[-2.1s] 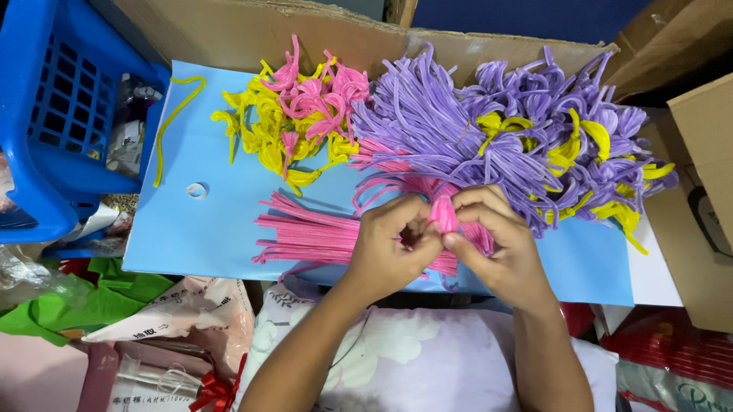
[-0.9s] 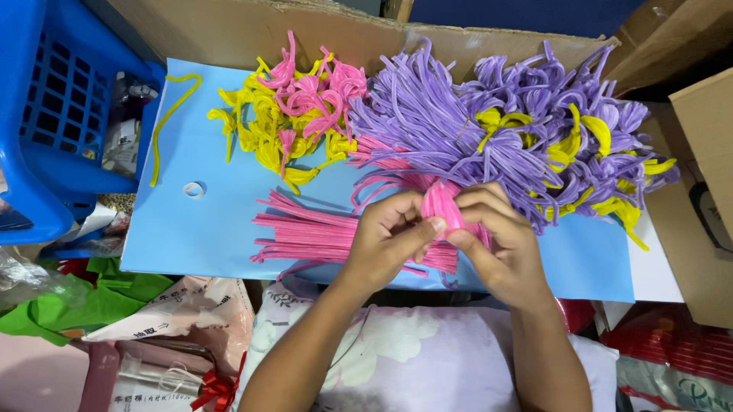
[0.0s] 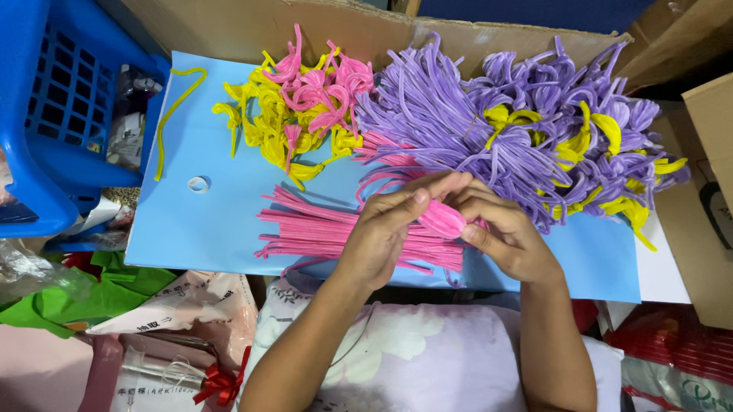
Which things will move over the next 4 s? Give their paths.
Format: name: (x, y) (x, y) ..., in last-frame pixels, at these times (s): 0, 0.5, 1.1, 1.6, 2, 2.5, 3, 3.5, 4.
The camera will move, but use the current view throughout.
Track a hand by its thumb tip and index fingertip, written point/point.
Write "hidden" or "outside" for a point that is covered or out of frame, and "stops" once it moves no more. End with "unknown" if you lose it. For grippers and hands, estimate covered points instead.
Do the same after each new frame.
pink pipe-cleaner petal: (442, 219) (440, 203) (423, 241) (426, 246) (423, 252) (440, 237) (435, 236) (452, 222) (429, 209)
left hand: (432, 191)/(460, 180) (446, 217)/(423, 230) (436, 242)/(420, 256) (431, 244)/(443, 252) (438, 248)/(419, 265) (438, 212)/(425, 238) (421, 230)/(413, 244) (455, 215)/(439, 232) (417, 191)/(419, 226)
right hand: (459, 228)/(451, 234) (467, 208)/(457, 208) (442, 250)/(451, 254) (435, 257)/(429, 252) (433, 258)/(433, 261) (451, 224)/(440, 232) (447, 229)/(433, 232) (463, 205)/(457, 207) (430, 223)/(425, 209)

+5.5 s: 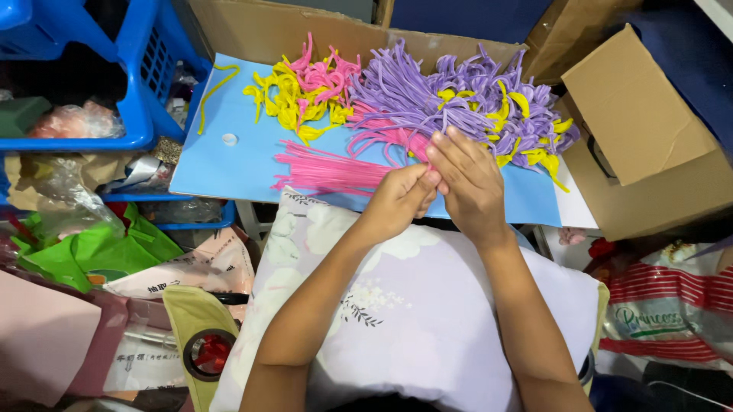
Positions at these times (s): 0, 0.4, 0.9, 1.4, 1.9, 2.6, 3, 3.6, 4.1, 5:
pink pipe-cleaner petal: (432, 164) (427, 186) (445, 208) (444, 220) (445, 217) (441, 211) (431, 191) (427, 205) (411, 210) (401, 204)
left hand: (436, 171)/(433, 197) (432, 182)/(426, 210) (451, 225)/(441, 255) (446, 234)/(435, 255) (443, 231)/(453, 236) (438, 217)/(438, 216) (428, 204)/(428, 198) (424, 215)/(425, 215) (409, 205)/(409, 214) (406, 198)/(401, 206)
right hand: (431, 180)/(427, 148) (438, 180)/(416, 165) (443, 195)/(433, 186) (440, 205)/(430, 202) (444, 199)/(434, 200) (443, 193)/(437, 191) (444, 200)/(440, 194) (434, 209)/(429, 217) (422, 209)/(414, 208) (414, 205)/(409, 206)

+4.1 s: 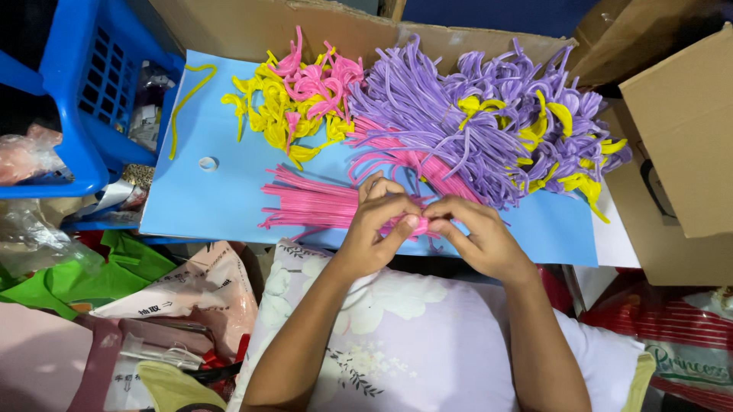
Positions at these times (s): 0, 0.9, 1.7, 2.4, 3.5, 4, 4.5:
pink pipe-cleaner petal: (419, 221) (408, 212) (411, 187) (440, 172) (412, 200) (405, 202) (404, 194)
left hand: (418, 216)/(417, 226) (415, 208)/(408, 216) (403, 187)/(416, 193) (429, 209)/(421, 188) (405, 199)/(412, 192) (400, 203)/(409, 196) (405, 194)/(407, 182)
right hand: (433, 220)/(423, 218) (422, 212)/(417, 213) (417, 201)/(407, 202) (461, 174)/(445, 177) (413, 204)/(422, 214) (416, 209)/(421, 217) (414, 191)/(413, 220)

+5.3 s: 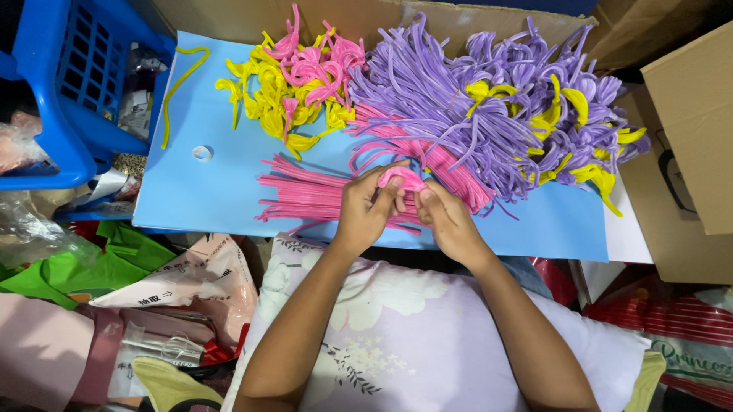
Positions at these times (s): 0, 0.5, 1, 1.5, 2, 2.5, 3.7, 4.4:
pink pipe-cleaner petal: (402, 177) (415, 180) (420, 176) (416, 185) (410, 185) (414, 185) (420, 200) (304, 63)
left hand: (395, 176)/(408, 165) (407, 186)/(423, 170) (417, 187)/(414, 189) (411, 194)/(409, 194) (404, 195)/(400, 200) (408, 190)/(409, 196) (431, 216)/(419, 230) (298, 113)/(286, 76)
right hand: (427, 190)/(418, 210) (427, 192)/(441, 218) (427, 185)/(424, 179) (420, 195)/(424, 197) (413, 198)/(421, 202) (416, 201)/(418, 197) (435, 184)/(427, 187) (412, 206)/(418, 215)

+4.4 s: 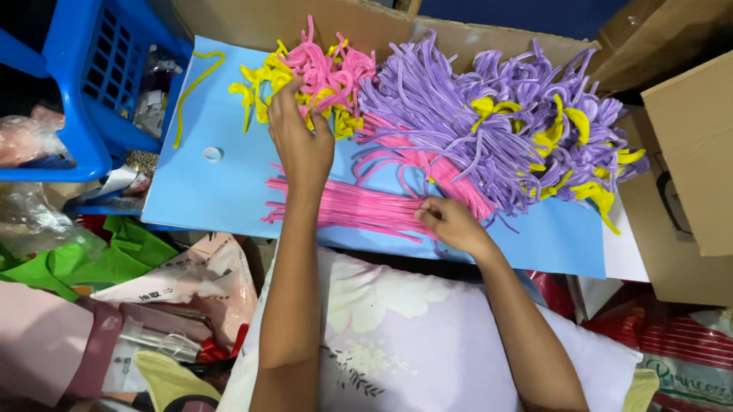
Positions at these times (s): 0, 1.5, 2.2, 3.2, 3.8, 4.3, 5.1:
left hand: (314, 118)/(305, 82) (412, 204)/(416, 203) (417, 191)/(419, 191) (414, 177)/(425, 170) (426, 182)/(431, 187) (433, 179)/(436, 185) (436, 174)/(442, 188)
right hand: (417, 212)/(423, 222) (439, 200)/(428, 190) (429, 211)/(424, 206) (434, 202)/(429, 195) (444, 180)/(444, 178) (446, 175)/(443, 175) (441, 189)/(437, 177)

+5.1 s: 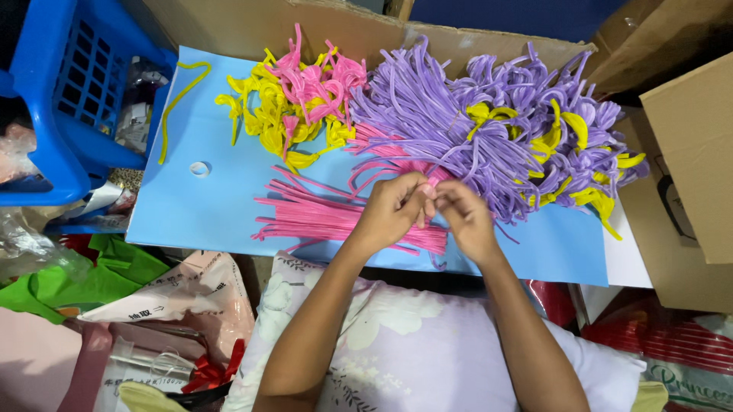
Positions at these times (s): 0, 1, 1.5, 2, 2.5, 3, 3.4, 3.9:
small bunch of pink pipe cleaners: (356, 205) (317, 192) (414, 208) (442, 214) (446, 210) (427, 235) (432, 261) (380, 196)
left hand: (431, 190)/(437, 205) (205, 171)/(218, 167) (383, 180)/(386, 171) (448, 202)/(446, 210) (448, 200)/(449, 220) (449, 208)/(457, 220) (469, 230)/(470, 249) (342, 142)/(356, 162)
right hand: (436, 202)/(431, 190) (421, 212)/(417, 218) (454, 205)/(456, 216) (459, 205)/(458, 219) (461, 202)/(461, 195) (457, 206)/(458, 208) (471, 214)/(467, 218) (402, 233)/(405, 204)

